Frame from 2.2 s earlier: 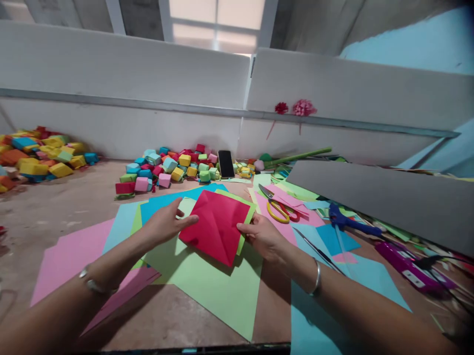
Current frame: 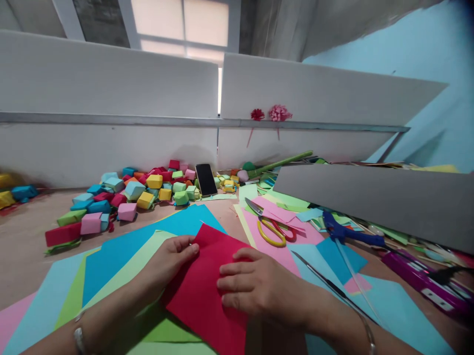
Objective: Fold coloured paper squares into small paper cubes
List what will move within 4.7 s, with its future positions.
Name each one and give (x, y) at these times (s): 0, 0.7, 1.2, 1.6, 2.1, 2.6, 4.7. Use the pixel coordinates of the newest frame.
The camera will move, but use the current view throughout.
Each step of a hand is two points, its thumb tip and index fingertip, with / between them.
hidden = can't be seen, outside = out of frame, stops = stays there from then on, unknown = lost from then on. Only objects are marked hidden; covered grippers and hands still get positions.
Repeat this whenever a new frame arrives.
red paper square: (211, 286) (221, 273) (231, 282) (234, 289) (235, 293) (233, 293) (235, 286)
left hand: (206, 246)/(208, 248) (212, 254)/(220, 254) (216, 274)/(227, 267) (219, 282)/(231, 273) (222, 284)/(232, 279) (210, 275)/(205, 284) (253, 320)/(262, 323)
right hand: (233, 296)/(226, 305) (233, 257)/(241, 268) (237, 252)/(232, 250) (240, 252)/(235, 258) (240, 254)/(235, 260) (234, 254)/(234, 262) (229, 261)/(230, 266)

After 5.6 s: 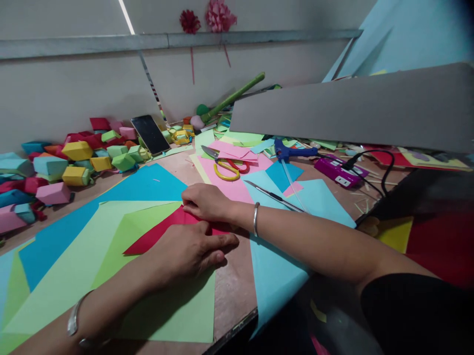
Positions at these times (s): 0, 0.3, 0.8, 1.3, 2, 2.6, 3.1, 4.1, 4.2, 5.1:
red paper square: (174, 225) (175, 228) (174, 229) (177, 233) (182, 230) (183, 231) (177, 233) (169, 204) (160, 198) (149, 210)
lime green paper square: (133, 235) (133, 235) (133, 235) (133, 235) (133, 235) (105, 244) (114, 241) (133, 255) stops
left hand: (225, 256)/(234, 244) (221, 260)/(229, 234) (223, 283)/(210, 240) (156, 283)/(149, 269) (180, 288)/(182, 237) (176, 276)/(176, 228) (137, 302)/(144, 250) (134, 216)/(127, 209) (129, 215)/(122, 208) (119, 215)/(123, 211)
right hand: (184, 205)/(188, 209) (184, 205)/(188, 208) (189, 202)/(188, 204) (189, 202)/(189, 205) (187, 202)/(186, 205) (188, 203)/(187, 206) (190, 202)/(187, 209) (182, 187)/(185, 186) (181, 196)/(185, 191) (170, 201)/(173, 190)

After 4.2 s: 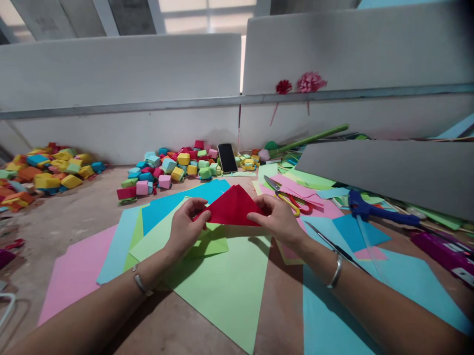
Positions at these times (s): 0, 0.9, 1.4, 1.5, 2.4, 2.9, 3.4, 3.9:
red paper square: (234, 208) (228, 214) (234, 220) (233, 222) (231, 214) (232, 217) (231, 230) (231, 221)
left hand: (212, 212)/(208, 205) (211, 209)/(209, 208) (206, 217)/(207, 214) (203, 215)/(207, 216) (207, 214)/(212, 213) (207, 218)/(213, 223) (217, 247)/(214, 243) (210, 225)/(211, 231)
right hand: (249, 213)/(253, 211) (247, 213)/(246, 206) (254, 214)/(252, 206) (256, 214)/(252, 207) (246, 215)/(245, 197) (252, 210)/(251, 218) (255, 230)/(259, 237) (259, 222)/(256, 230)

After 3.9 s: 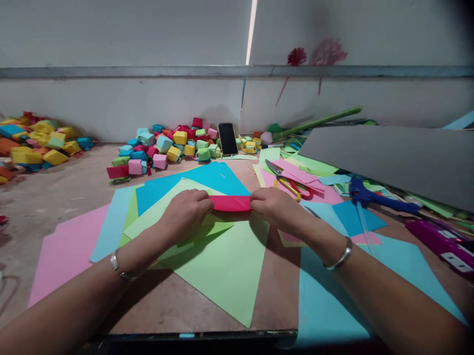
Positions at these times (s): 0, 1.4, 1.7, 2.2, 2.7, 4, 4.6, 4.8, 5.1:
red paper square: (230, 203) (227, 222) (226, 223) (230, 223) (231, 223) (230, 223) (225, 223) stops
lime green paper square: (199, 232) (199, 232) (199, 232) (199, 232) (199, 232) (199, 232) (197, 204) (178, 219) (161, 214)
left hand: (209, 206)/(209, 213) (205, 209)/(209, 211) (203, 211)/(210, 216) (217, 221)/(216, 226) (223, 233)/(224, 217) (225, 230)/(223, 216) (209, 240)/(191, 219) (182, 242)/(170, 220) (208, 221)/(203, 208)
right hand: (259, 205)/(256, 213) (247, 206)/(246, 211) (245, 207)/(245, 211) (245, 208)/(245, 211) (245, 208)/(248, 208) (256, 250)/(250, 249) (254, 248)/(250, 251) stops

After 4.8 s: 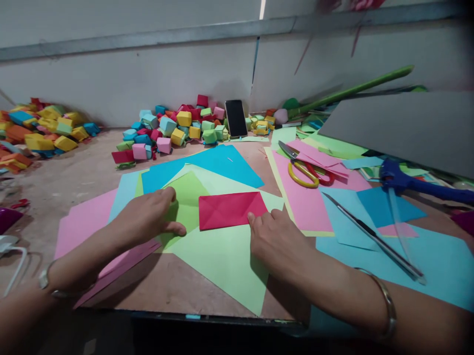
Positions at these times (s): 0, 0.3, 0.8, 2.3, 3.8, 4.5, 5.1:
red paper square: (231, 210) (232, 210) (236, 219) (222, 203) (233, 194) (229, 205) (233, 213)
lime green paper square: (184, 205) (173, 199) stops
left hand: (189, 228)/(176, 206) (214, 207)/(209, 194) (225, 213)/(214, 212) (216, 200)/(225, 192) (207, 183)/(208, 176) (204, 189)/(209, 190) (208, 200)/(214, 202)
right hand: (264, 235)/(256, 238) (264, 234)/(259, 236) (257, 204)/(254, 211) (250, 203)/(235, 197) (257, 182)/(260, 174) (256, 188)/(255, 196) (257, 196)/(255, 203)

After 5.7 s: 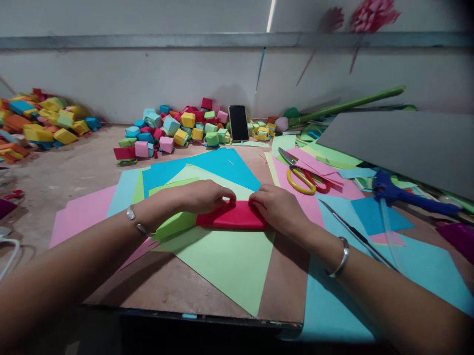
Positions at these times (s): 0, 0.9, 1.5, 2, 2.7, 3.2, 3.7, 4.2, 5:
red paper square: (233, 216) (234, 215) (233, 217) (237, 215) (230, 215) (230, 220) (237, 225) (231, 196) (217, 220)
lime green paper square: (174, 221) (174, 221) (174, 221) (174, 221) (163, 225) (152, 206) stops
left hand: (222, 205)/(232, 207) (223, 222)/(231, 206) (223, 221)/(232, 205) (245, 236)/(227, 206) (199, 231)/(192, 200) (211, 214)/(223, 193) (221, 232)/(226, 202) (200, 201)/(205, 206) (204, 256)/(206, 261)
right hand: (257, 199)/(251, 205) (246, 242)/(244, 244) (269, 243)/(263, 246) (258, 245)/(255, 246) (262, 242)/(259, 249) (253, 225)/(253, 220) (255, 209)/(251, 197) (250, 215)/(249, 184) (234, 242)/(242, 247)

